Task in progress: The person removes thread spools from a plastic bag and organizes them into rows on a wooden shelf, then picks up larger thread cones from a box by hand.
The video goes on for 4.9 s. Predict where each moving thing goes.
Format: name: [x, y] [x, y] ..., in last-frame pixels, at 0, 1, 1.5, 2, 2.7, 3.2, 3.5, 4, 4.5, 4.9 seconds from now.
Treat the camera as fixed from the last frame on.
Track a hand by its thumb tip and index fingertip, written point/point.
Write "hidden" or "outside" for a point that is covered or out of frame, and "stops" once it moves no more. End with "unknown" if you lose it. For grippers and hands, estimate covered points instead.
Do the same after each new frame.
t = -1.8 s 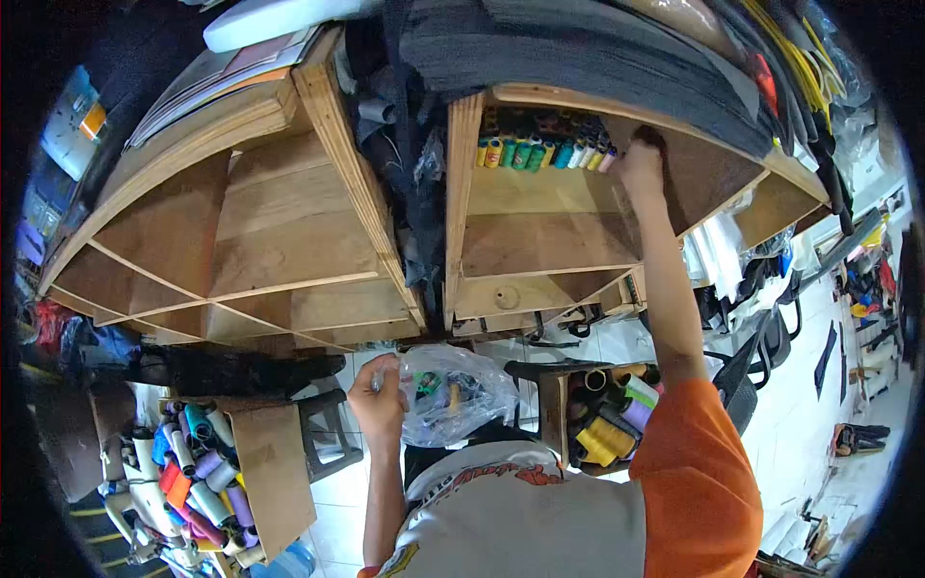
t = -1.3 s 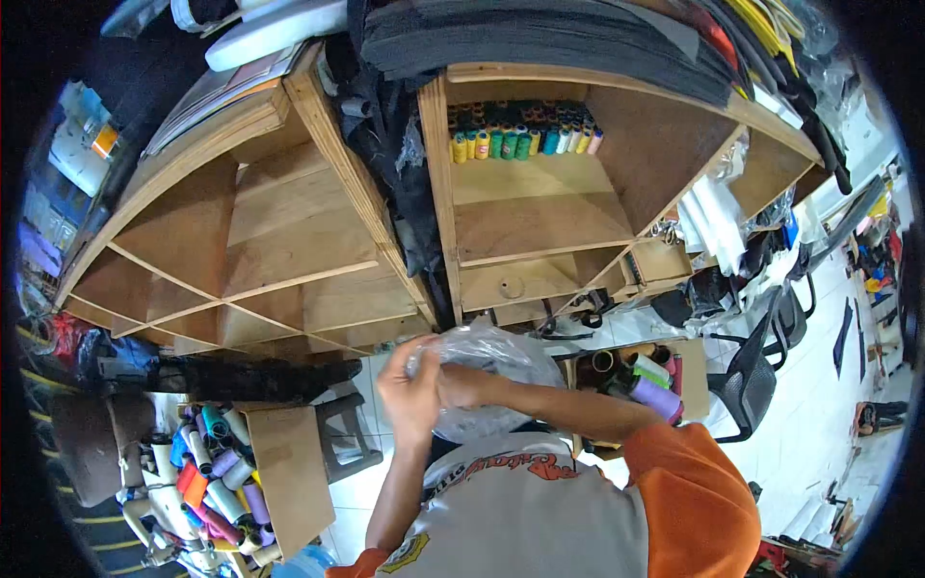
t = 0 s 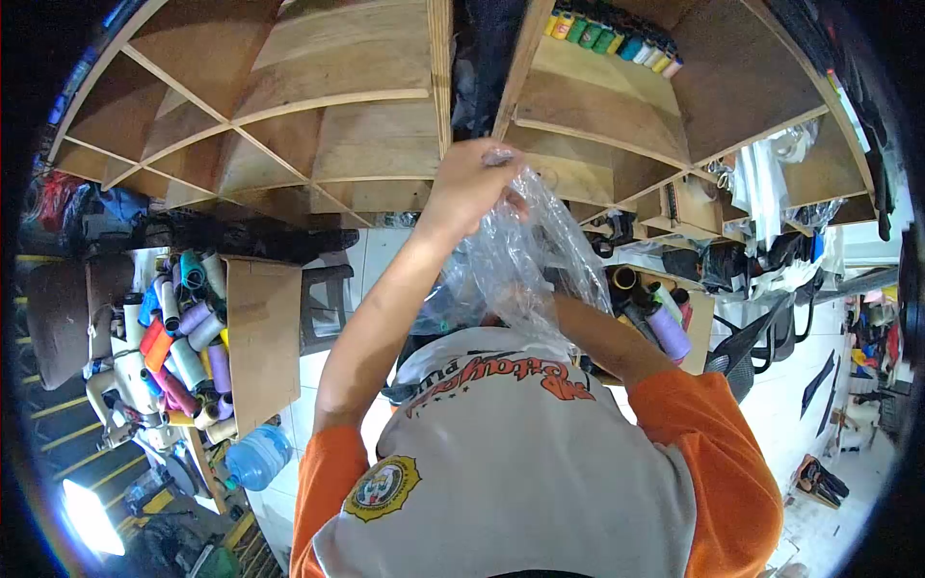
clear plastic bag: [523, 260] [523, 252] [527, 277] [558, 270] [534, 263] [538, 264] [524, 257] [528, 249] [542, 257] [544, 238]
small green thread spool: hidden [600, 239] [540, 257] [617, 54] [585, 86] [536, 24] stops
small green thread spool: hidden [567, 168] [504, 191] [491, 208] [467, 212] [466, 214] [450, 215] [459, 198] [504, 154] [585, 49]
small dark thread spool with blue core: hidden [555, 171] [494, 164] [522, 180] [499, 182] [500, 182] [483, 182] [490, 161] [533, 149] [502, 147]
left hand: [521, 166]/[520, 163] [501, 153]/[514, 163] [493, 150]/[504, 165] [480, 169]/[497, 183] [457, 176]/[473, 190] [456, 180]/[467, 193] [439, 179]/[451, 189] [447, 162]/[460, 173] [476, 147]/[498, 161] [458, 154]/[473, 166]
right hand: [488, 292]/[488, 293] [557, 190]/[555, 195] [501, 210]/[503, 168] [605, 38]/[610, 37] [576, 98]/[609, 69] [537, 33]/[548, 23] [528, 35]/[538, 29] [521, 111]/[531, 112] [509, 182]/[505, 171] [582, 62]/[580, 58]

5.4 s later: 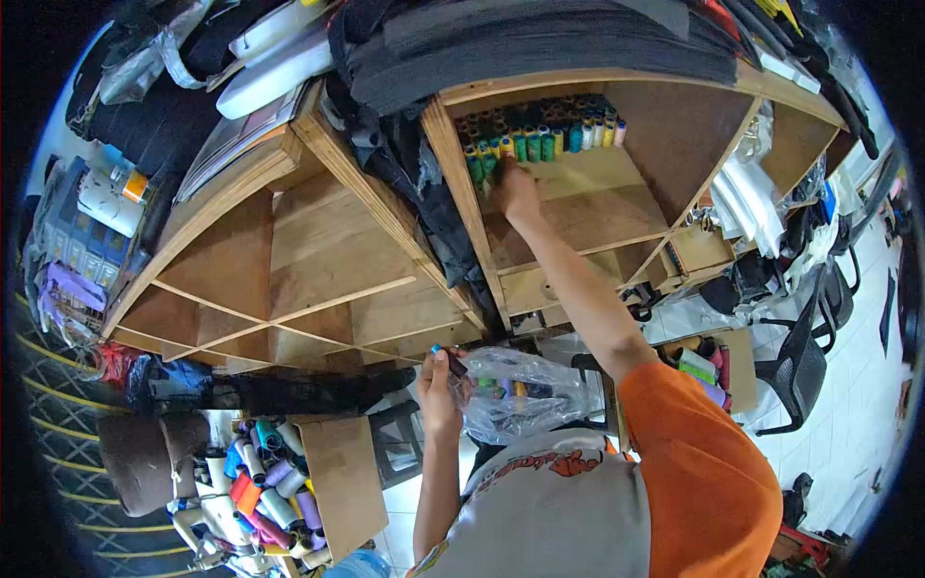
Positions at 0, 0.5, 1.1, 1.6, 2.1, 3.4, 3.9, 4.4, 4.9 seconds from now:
clear plastic bag: [523, 394] [524, 392] [542, 395] [548, 387] [530, 390] [517, 394] [507, 399] [514, 394] [519, 405]
small dark thread spool with blue core: [452, 363] [458, 357] [496, 329] [527, 165] [504, 162] stops
small green thread spool: hidden hidden hidden hidden hidden hidden hidden [515, 372] [543, 171]
left hand: [439, 351]/[455, 355] [446, 346]/[461, 350] [492, 331]/[492, 316] [488, 341]/[478, 324] [470, 353]/[459, 335] [482, 332]/[477, 306] [486, 315]/[481, 296] [454, 311]/[453, 295] [457, 356]/[455, 345]
right hand: [495, 172]/[506, 163] [494, 185]/[508, 171] [498, 345]/[503, 328] [517, 166]/[524, 158] [504, 165]/[509, 157] [468, 376]/[468, 368] [493, 412]/[490, 402] [515, 392]/[508, 374] [545, 169]/[553, 147]

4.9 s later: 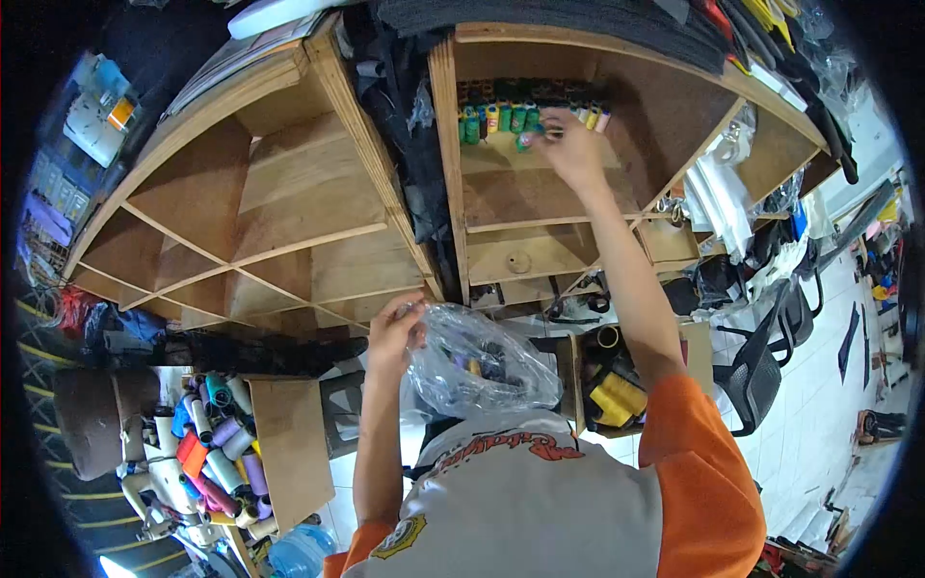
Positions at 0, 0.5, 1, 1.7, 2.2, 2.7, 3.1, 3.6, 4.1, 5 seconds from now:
clear plastic bag: [480, 364] [470, 364] [473, 364] [510, 288] [511, 309] [523, 267] [509, 253] [515, 251] hidden hidden
small green thread spool: [526, 139] [495, 123] stops
large purple thread cone: [660, 374] [660, 374] [660, 374] [660, 374] [660, 374] [660, 374] [660, 374] [660, 374] [659, 369] [690, 316]
left hand: [421, 308]/[419, 297] [400, 324]/[400, 315] [403, 326]/[403, 318] [447, 321]/[425, 255] [506, 310]/[508, 294] [446, 327]/[452, 321] [446, 362]/[449, 356] [519, 276]/[508, 266] [509, 219]/[487, 212] [684, 326]/[685, 307]
right hand: [530, 133]/[540, 115] [494, 123]/[498, 109] [495, 130]/[506, 118] [555, 283]/[545, 282] [531, 327]/[520, 318] [540, 278]/[539, 272] [526, 225]/[525, 221] [681, 361]/[688, 346] [660, 390]/[673, 362] [670, 347]/[739, 297]

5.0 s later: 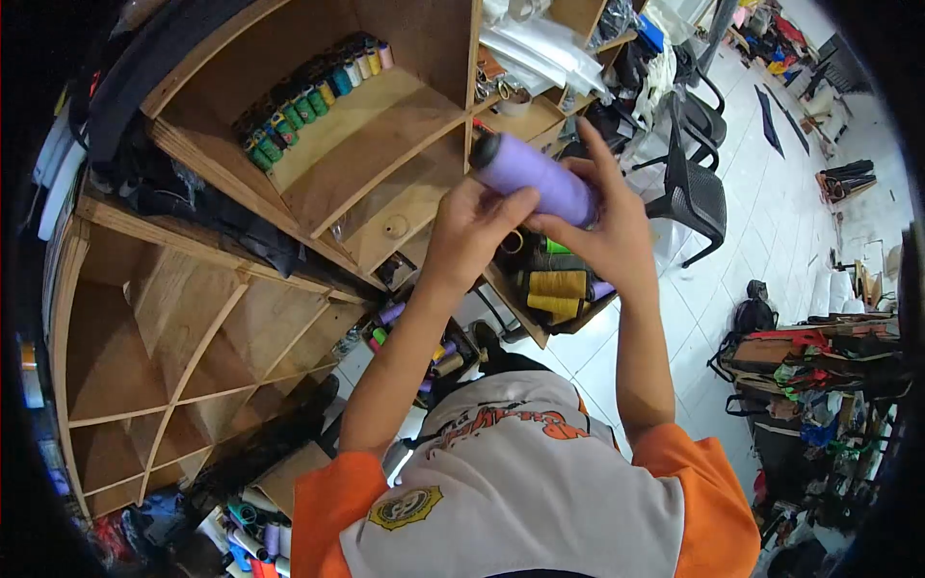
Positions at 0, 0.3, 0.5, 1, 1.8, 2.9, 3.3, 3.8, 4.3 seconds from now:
large purple thread cone: [536, 181] [437, 263] [412, 313] [419, 305] [337, 307] [293, 343] [282, 343] [335, 323] [309, 322]
large mustard-yellow thread cone: [556, 285] [556, 285] [553, 285] [555, 250] [424, 218] [341, 248] [357, 244] [370, 272] [383, 296]
left hand: [533, 196]/[529, 174] [427, 265]/[426, 252] [400, 312]/[402, 303] [430, 292]/[418, 279] [356, 279]/[318, 239] [305, 317]/[262, 303] [354, 326]/[351, 309] [349, 321]/[331, 301] [342, 330]/[322, 305]
right hand: [535, 226]/[585, 126] [569, 286]/[567, 249] [576, 300]/[570, 269] [576, 266]/[576, 239] [472, 139]/[430, 165] [358, 275]/[345, 285] [367, 237]/[359, 253] [384, 301]/[349, 256] [389, 304]/[371, 291]

